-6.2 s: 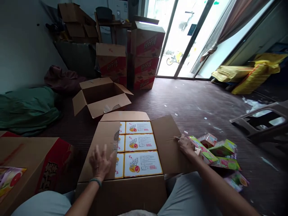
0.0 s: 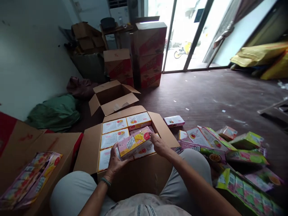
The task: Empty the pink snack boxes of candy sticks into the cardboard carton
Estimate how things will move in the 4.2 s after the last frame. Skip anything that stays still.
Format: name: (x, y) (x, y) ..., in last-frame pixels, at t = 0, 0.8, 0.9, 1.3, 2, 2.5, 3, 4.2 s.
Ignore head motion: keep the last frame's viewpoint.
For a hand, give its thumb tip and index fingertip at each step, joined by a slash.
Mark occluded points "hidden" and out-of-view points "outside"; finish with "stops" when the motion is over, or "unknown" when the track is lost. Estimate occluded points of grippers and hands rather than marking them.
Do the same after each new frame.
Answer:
pink and yellow grapefruit snack box: (135, 143) (137, 141) (136, 142) (136, 142) (138, 142) (142, 139) (195, 135) hidden
pink and yellow grapefruit snack box: (145, 151) (145, 151) (145, 151) (145, 151) (145, 151) (147, 149) (149, 146) (149, 146)
left hand: (128, 157)/(118, 143) (128, 156)/(122, 143) (128, 156)/(122, 143) (128, 156)/(121, 143) (129, 153)/(125, 141) (140, 148)/(129, 132) (142, 146)/(137, 142) (137, 155)/(136, 143)
right hand: (152, 139)/(147, 134) (128, 148)/(129, 148) (129, 146)/(130, 147) (126, 146)/(126, 147) (153, 134)/(153, 126) (152, 146)/(152, 135) (184, 137)/(187, 133) unknown

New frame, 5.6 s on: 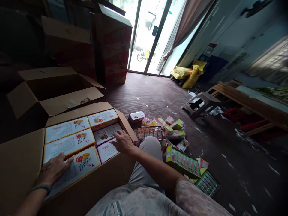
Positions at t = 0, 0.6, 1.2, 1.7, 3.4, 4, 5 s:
pink and yellow grapefruit snack box: (74, 170) (69, 170) (77, 162) (100, 151) (159, 143) (159, 143) hidden
pink and yellow grapefruit snack box: (69, 145) (69, 145) (69, 145) (69, 145) (89, 157) (92, 157) (148, 122)
left hand: (72, 154)/(65, 160) (77, 178)/(72, 178) (78, 176)/(72, 160) (96, 166)/(89, 152) (85, 170)/(75, 152) (86, 170)/(76, 157) (65, 136)/(59, 131)
right hand: (111, 141)/(113, 135) (86, 161)/(88, 146) (97, 147)/(97, 147) (98, 154)/(97, 156) (102, 147)/(102, 148) unknown

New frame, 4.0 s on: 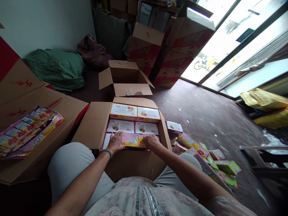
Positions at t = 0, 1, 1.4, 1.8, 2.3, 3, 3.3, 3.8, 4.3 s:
pink and yellow grapefruit snack box: (134, 140) (194, 142) (199, 134) stops
pink and yellow grapefruit snack box: (123, 111) (124, 110) (121, 113) (121, 117) (120, 117) (123, 124) (132, 140) (136, 142) (133, 141)
small knife: hidden hidden hidden (185, 149) (181, 146) (180, 142) hidden hidden hidden
left hand: (127, 147)/(124, 133) (123, 114)/(120, 109) (130, 113)/(126, 107) (127, 124)/(126, 117) (130, 135)/(128, 127) (118, 129)/(119, 121) (126, 144)/(127, 130) (127, 147)/(126, 134) (126, 147)/(126, 133)

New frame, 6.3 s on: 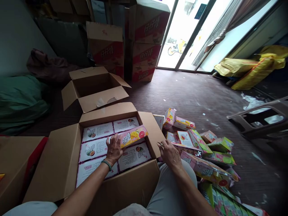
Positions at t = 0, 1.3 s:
pink and yellow grapefruit snack box: (130, 137) (118, 157)
small knife: (160, 146) (150, 145)
left hand: (124, 145)/(123, 134) (105, 173)/(101, 156)
right hand: (160, 144)/(160, 145) (151, 145)/(151, 146)

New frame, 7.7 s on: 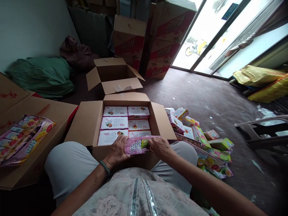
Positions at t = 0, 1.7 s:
purple passion fruit snack box: (141, 145) (203, 112)
left hand: (132, 153)/(130, 139) (117, 126)/(111, 130)
right hand: (153, 144)/(150, 145) (179, 135)/(179, 138)

